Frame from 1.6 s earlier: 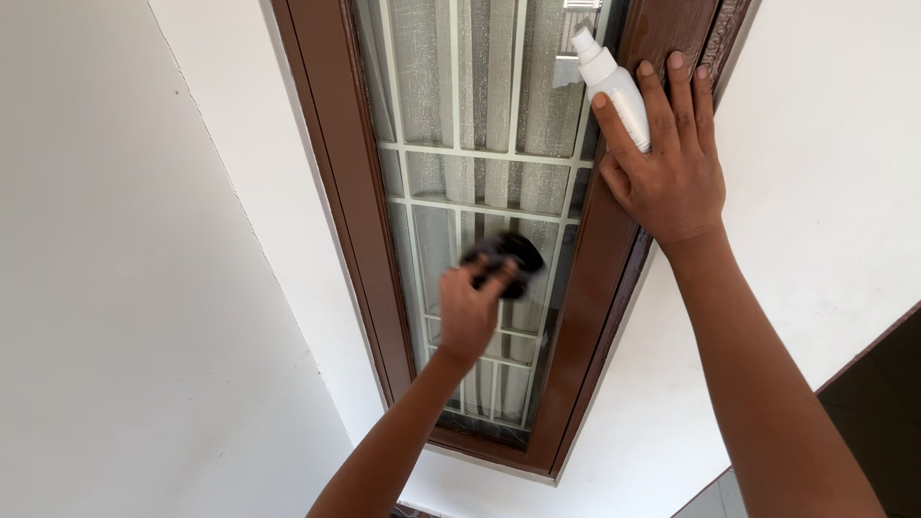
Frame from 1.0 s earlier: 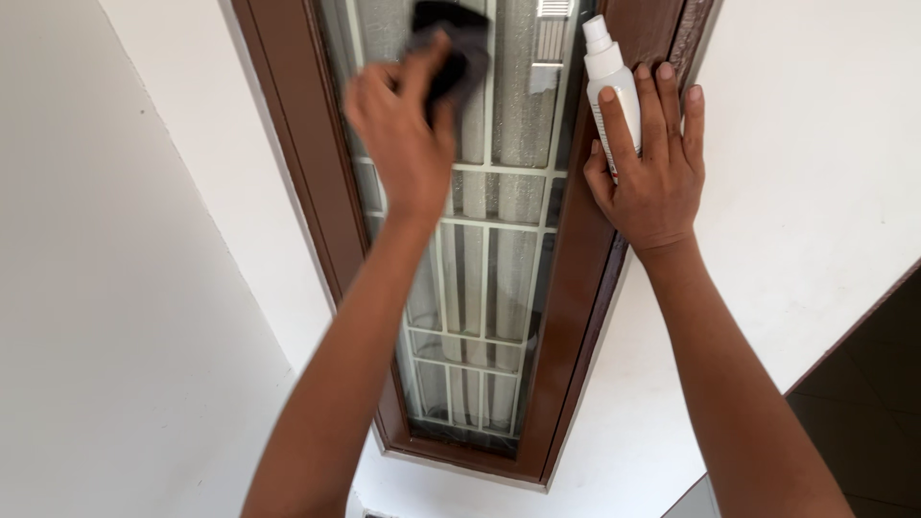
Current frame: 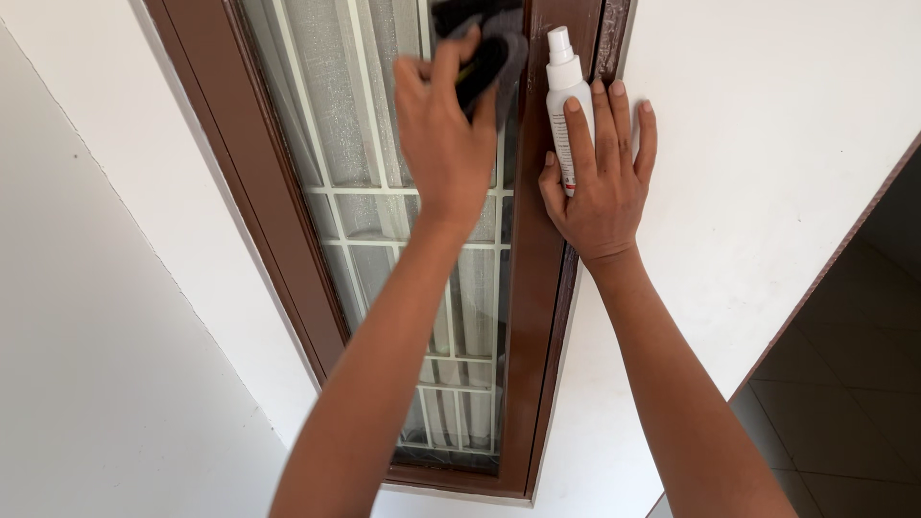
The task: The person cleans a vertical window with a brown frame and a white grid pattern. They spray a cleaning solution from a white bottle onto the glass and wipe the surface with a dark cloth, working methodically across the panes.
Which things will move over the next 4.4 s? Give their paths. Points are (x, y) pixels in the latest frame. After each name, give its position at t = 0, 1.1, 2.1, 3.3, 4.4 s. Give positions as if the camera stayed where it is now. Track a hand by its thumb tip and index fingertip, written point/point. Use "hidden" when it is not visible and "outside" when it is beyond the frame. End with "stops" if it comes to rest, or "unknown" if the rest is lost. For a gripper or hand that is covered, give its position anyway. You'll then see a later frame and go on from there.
dark cleaning cloth: (482, 50) (497, 107) (491, 121) (382, 208) (325, 181)
white spray bottle: (568, 109) (582, 112) (583, 108) (533, 148) (538, 147)
left hand: (493, 86)/(474, 45) (506, 148)/(493, 99) (499, 165)/(482, 112) (385, 242)/(371, 199) (338, 208)/(317, 188)
right hand: (560, 150)/(574, 99) (568, 152)/(594, 103) (566, 150)/(596, 101) (536, 175)/(530, 134) (539, 176)/(539, 133)

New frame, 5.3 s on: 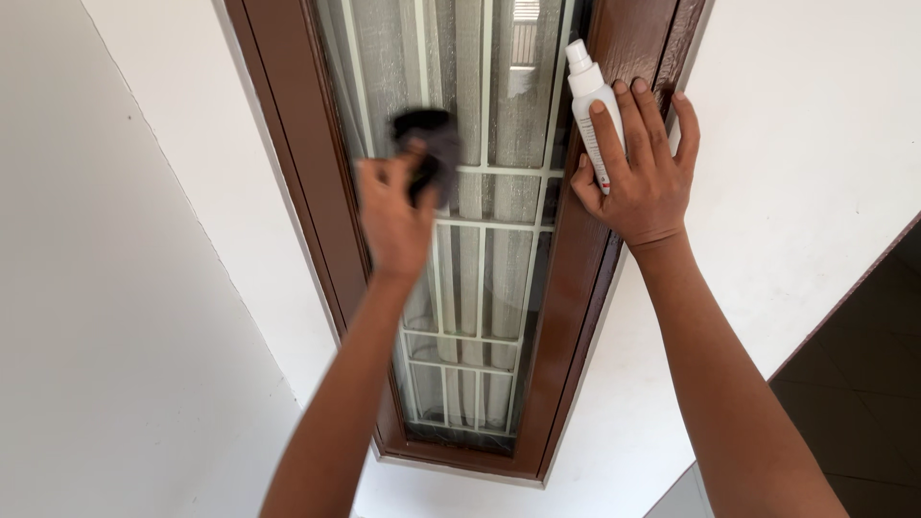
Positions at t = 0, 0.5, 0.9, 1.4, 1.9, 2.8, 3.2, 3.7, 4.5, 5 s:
dark cleaning cloth: (426, 152) (398, 125) (539, 172) (355, 101) (507, 170) (533, 141) (492, 148) (369, 185) (464, 222) (421, 204)
left hand: (428, 193)/(415, 157) (411, 152)/(390, 122) (536, 208)/(539, 167) (365, 121)/(341, 87) (494, 214)/(511, 171) (526, 191)/(535, 139) (480, 188)/(495, 145) (379, 208)/(354, 186) (460, 259)/(461, 218) (434, 233)/(413, 202)

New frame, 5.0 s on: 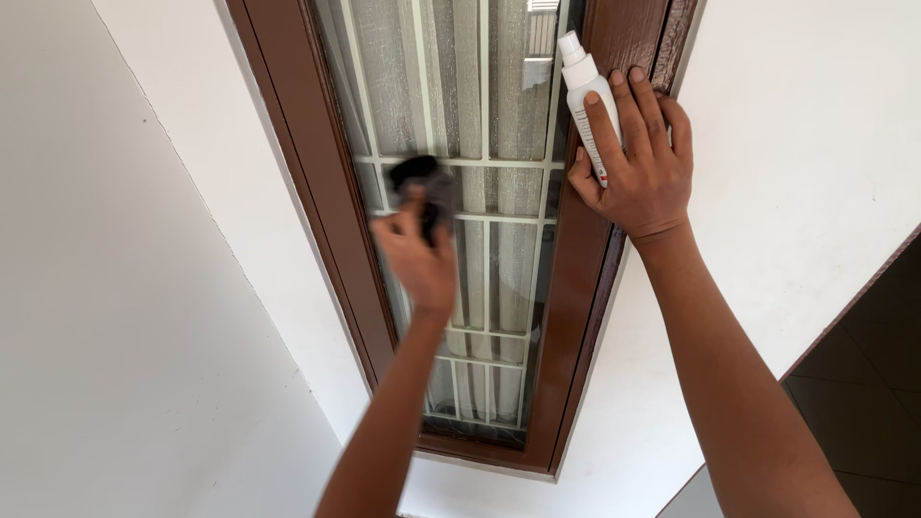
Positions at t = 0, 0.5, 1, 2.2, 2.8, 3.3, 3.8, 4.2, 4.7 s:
dark cleaning cloth: (423, 196) (485, 213) (450, 190) (536, 176) (398, 155) (492, 166) (445, 143) (511, 162) (406, 138)
left hand: (436, 225)/(415, 194) (483, 250)/(476, 215) (462, 221)/(442, 192) (544, 215)/(537, 172) (412, 181)/(387, 152) (490, 209)/(483, 162) (461, 173)/(437, 135) (509, 202)/(504, 157) (421, 164)/(398, 129)

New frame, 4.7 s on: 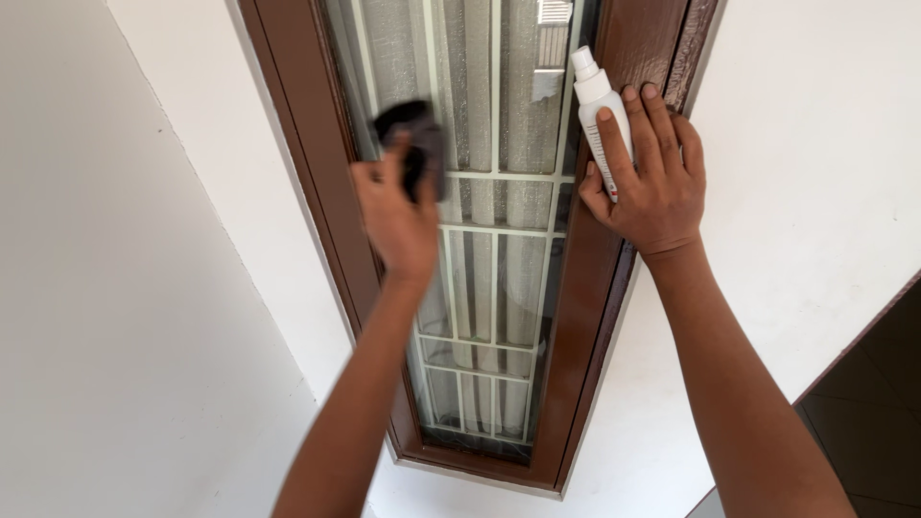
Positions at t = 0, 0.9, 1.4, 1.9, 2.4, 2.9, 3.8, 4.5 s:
dark cleaning cloth: (412, 147) (375, 130) (537, 158) (378, 130) (528, 163) (371, 138) (372, 139) (412, 133)
left hand: (426, 173)/(404, 137) (388, 150)/(362, 125) (535, 196)/(530, 150) (398, 153)/(370, 125) (522, 200)/(520, 157) (396, 159)/(366, 133) (388, 154)/(360, 128) (419, 162)/(395, 122)

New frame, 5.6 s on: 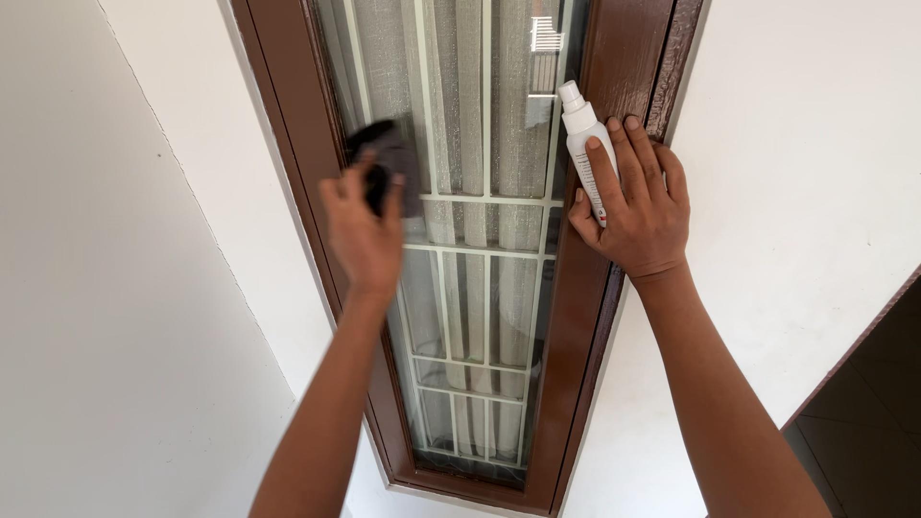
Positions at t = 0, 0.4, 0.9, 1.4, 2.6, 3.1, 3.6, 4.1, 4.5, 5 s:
dark cleaning cloth: (381, 165) (491, 192) (399, 239) (417, 237) (519, 314) (409, 309) (527, 321) (411, 309) (482, 295) (519, 336)
white spray bottle: (587, 151) (581, 153) (589, 152) (584, 155) (578, 347) (574, 349) (580, 350) (596, 336) (593, 297) (590, 292)
left hand: (399, 185)/(373, 162) (497, 233)/(486, 186) (412, 257)/(388, 246) (437, 262)/(413, 237) (519, 347)/(515, 311) (417, 329)/(406, 308) (530, 348)/(523, 315) (423, 325)/(408, 306) (494, 318)/(478, 292) (519, 363)/(512, 332)
right hand: (590, 181)/(596, 135) (584, 184)/(590, 139) (588, 186)/(596, 140) (582, 191)/(590, 147) (567, 369)/(595, 344) (563, 371)/(590, 343) (568, 373)/(600, 346) (586, 358)/(612, 328) (593, 316)/(606, 292) (591, 313)/(607, 287)

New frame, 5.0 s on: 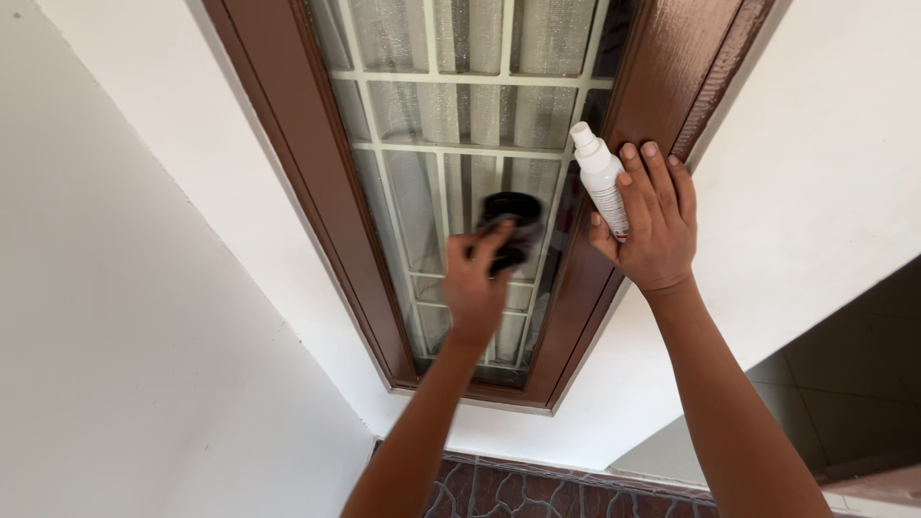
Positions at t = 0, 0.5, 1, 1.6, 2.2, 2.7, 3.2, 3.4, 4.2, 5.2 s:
dark cleaning cloth: (511, 230) (397, 184) (533, 213) (439, 173) (428, 207) (473, 149) (430, 209) (373, 182) (400, 190) (359, 127)
white spray bottle: (602, 178) (618, 170) (622, 167) (618, 169) (616, 167) stops
left hand: (510, 259)/(503, 226) (419, 194)/(389, 179) (535, 247)/(527, 212) (456, 198)/(438, 170) (435, 229)/(422, 212) (485, 186)/(470, 141) (437, 231)/(420, 203) (388, 191)/(362, 175) (409, 215)/(388, 182) (377, 144)/(347, 116)
right hand: (600, 204)/(624, 172) (609, 198)/(644, 168) (615, 197)/(596, 172) (611, 194)/(592, 170) (607, 193)/(590, 168) (604, 194)/(587, 170) (607, 193)/(590, 167) (603, 194)/(587, 168) stops

